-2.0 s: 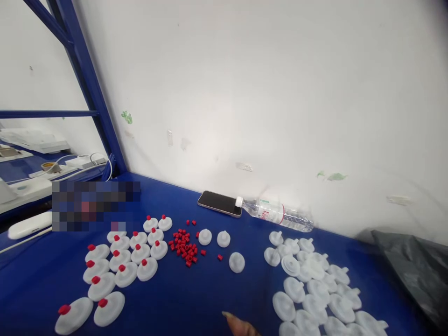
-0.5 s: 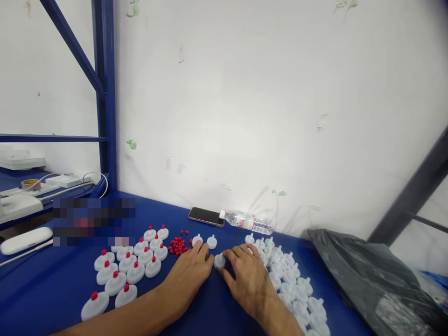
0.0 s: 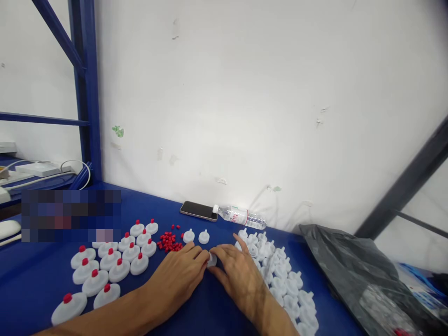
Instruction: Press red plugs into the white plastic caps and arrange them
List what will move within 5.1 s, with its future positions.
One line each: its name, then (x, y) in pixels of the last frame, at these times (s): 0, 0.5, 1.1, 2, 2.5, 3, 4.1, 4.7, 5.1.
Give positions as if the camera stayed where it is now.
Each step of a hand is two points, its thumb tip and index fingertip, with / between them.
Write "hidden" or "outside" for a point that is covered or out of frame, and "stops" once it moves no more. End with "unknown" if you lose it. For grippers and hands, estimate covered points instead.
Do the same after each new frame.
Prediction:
white plastic cap: (211, 260) (213, 262) (214, 263) (207, 260) (217, 253) (223, 255) hidden hidden hidden
white plastic cap: (189, 237) (189, 237) (189, 237) (189, 237) (189, 237) (189, 237) (219, 253) (218, 255) (216, 256)
small red plug: (207, 264) (209, 261) (212, 257) (216, 249) (219, 245) (225, 248) hidden hidden hidden
left hand: (197, 262)/(204, 265) (199, 257)/(209, 261) (204, 257)/(212, 263) (216, 261)/(214, 246) (201, 257)/(208, 256) (178, 243)/(190, 231) (188, 251)/(192, 253) (202, 254)/(206, 255) (216, 262)/(212, 253)
right hand: (213, 266)/(208, 258) (212, 267)/(207, 259) (212, 269)/(207, 256) (204, 269)/(202, 260) (217, 257)/(213, 246) (219, 253)/(213, 248) (216, 255)/(213, 241) (217, 260)/(211, 245) (218, 258)/(208, 247)

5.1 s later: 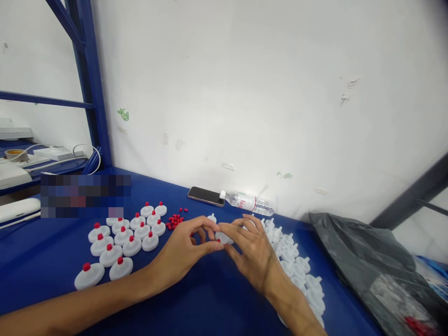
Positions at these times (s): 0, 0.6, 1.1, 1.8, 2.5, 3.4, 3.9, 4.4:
white plastic cap: (223, 238) (212, 241) (213, 240) (200, 251) (207, 242) stops
small red plug: (218, 241) hidden hidden (206, 252) (217, 245) (210, 238) stops
left hand: (223, 243)/(219, 234) (225, 247)/(225, 228) (225, 245)/(225, 229) (185, 230)/(190, 236) (196, 231)/(196, 235) (199, 233)/(206, 235) (198, 228)/(206, 232) (205, 220)/(215, 225)
right hand: (225, 240)/(215, 228) (211, 250)/(206, 237) (211, 250)/(207, 240) (210, 254)/(208, 247) (218, 246)/(214, 246) (223, 233)/(214, 229) (212, 216)/(210, 215) (218, 231)/(217, 229)

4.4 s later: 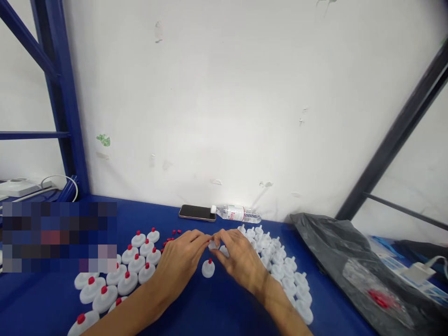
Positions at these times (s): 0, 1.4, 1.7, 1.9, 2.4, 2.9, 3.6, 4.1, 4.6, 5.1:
white plastic cap: (213, 245) (210, 246) (219, 234) (224, 236) (217, 252) stops
white plastic cap: hidden hidden hidden hidden hidden (240, 243) (235, 247) (214, 283) (218, 266) (222, 257)
small red plug: hidden hidden (219, 229) (224, 231) (221, 238) (218, 245) stops
left hand: (202, 240)/(211, 243) (212, 234)/(221, 245) (204, 235)/(210, 240) (206, 255)/(203, 266) (211, 276)/(216, 280) (209, 275)/(221, 258) (192, 258)/(200, 254) (183, 254)/(187, 258) (195, 253)/(200, 257) (215, 256)/(218, 257)
right hand: (215, 250)/(214, 247) (213, 250)/(202, 243) (219, 239)/(215, 218) (221, 237)/(216, 229) (222, 241)/(209, 241) (245, 229)/(245, 240) (237, 244)/(237, 245) (218, 273)/(220, 271) (215, 263)/(215, 265) (215, 259)/(214, 258)

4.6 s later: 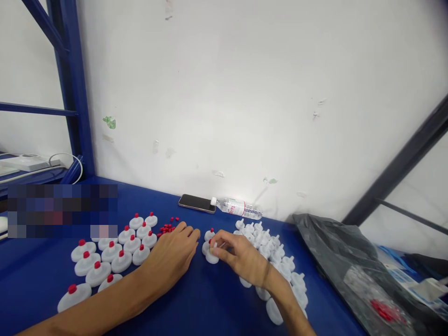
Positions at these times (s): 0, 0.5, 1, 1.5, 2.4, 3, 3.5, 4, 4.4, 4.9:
white plastic cap: (213, 255) (217, 246) (212, 241) (211, 251) (218, 260) stops
white plastic cap: (246, 280) (246, 280) (246, 280) (246, 280) (246, 278) (230, 249) (224, 251) (221, 254) (217, 262) (219, 269)
small red plug: hidden (212, 246) hidden hidden (222, 251) stops
left hand: (191, 241)/(196, 245) (210, 245)/(214, 247) (215, 236)/(212, 218) (218, 245)/(218, 242) (178, 241)/(183, 247) (210, 255)/(218, 257) (208, 258)/(222, 259) (224, 260)/(220, 227) (228, 275)/(232, 278) (226, 260)/(234, 287)
right hand: (209, 252)/(210, 254) (210, 248)/(209, 247) (213, 242)/(208, 240) (211, 250)/(203, 247) (240, 268)/(242, 262) (224, 253)/(226, 249) (217, 256)/(217, 255) (218, 258)/(214, 257) (219, 269)/(212, 265) (216, 261)/(217, 258)

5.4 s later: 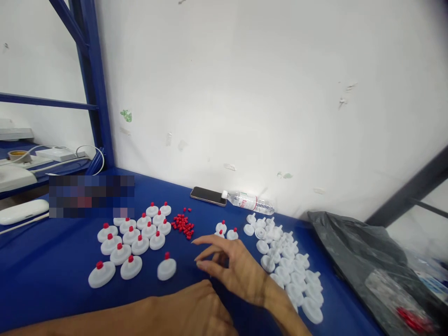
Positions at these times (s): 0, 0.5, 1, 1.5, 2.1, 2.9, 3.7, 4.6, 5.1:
white plastic cap: hidden (261, 229) (260, 222) (234, 235) (230, 236) (222, 243) (202, 246) stops
white plastic cap: hidden hidden hidden hidden hidden hidden (261, 228) (242, 227) (223, 241)
small red plug: hidden hidden hidden (221, 231) (225, 236) (226, 238) (203, 238) stops
left hand: (235, 315)/(231, 318) (205, 244)/(211, 247) (183, 238)/(194, 238) (211, 231)/(223, 229) (232, 240)/(228, 225) (225, 219)/(226, 227) (187, 232)/(189, 238) unknown
right hand: (197, 268)/(190, 248) (255, 224)/(253, 222) (255, 215)/(255, 218) (232, 234)/(231, 230) (229, 238)/(223, 236) (222, 244)/(223, 241) (258, 224)/(260, 230) (237, 223)/(239, 225) (219, 242)/(215, 242)

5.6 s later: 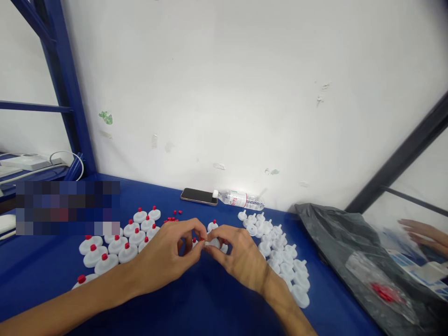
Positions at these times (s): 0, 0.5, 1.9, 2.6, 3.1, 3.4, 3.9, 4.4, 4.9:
white plastic cap: (213, 244) (214, 243) (198, 246) (204, 262) stops
white plastic cap: hidden hidden hidden hidden (253, 229) (250, 224) (218, 232) (212, 230) (210, 241)
small red plug: hidden hidden hidden hidden hidden hidden (196, 227) (205, 232) (202, 244)
left hand: (206, 242)/(205, 244) (209, 239)/(210, 243) (208, 264)/(218, 254) (179, 234)/(177, 236) (174, 236)/(176, 241) (179, 236)/(179, 240) (194, 228)/(199, 230) (202, 235)/(208, 239) (207, 252)/(215, 215)
right hand: (209, 245)/(203, 248) (208, 243)/(204, 246) (202, 250)/(193, 249) (206, 245)/(211, 244) (247, 224)/(254, 230) (242, 220)/(244, 222) (224, 229)/(215, 231) (217, 234)/(208, 239) (215, 234)/(207, 241)

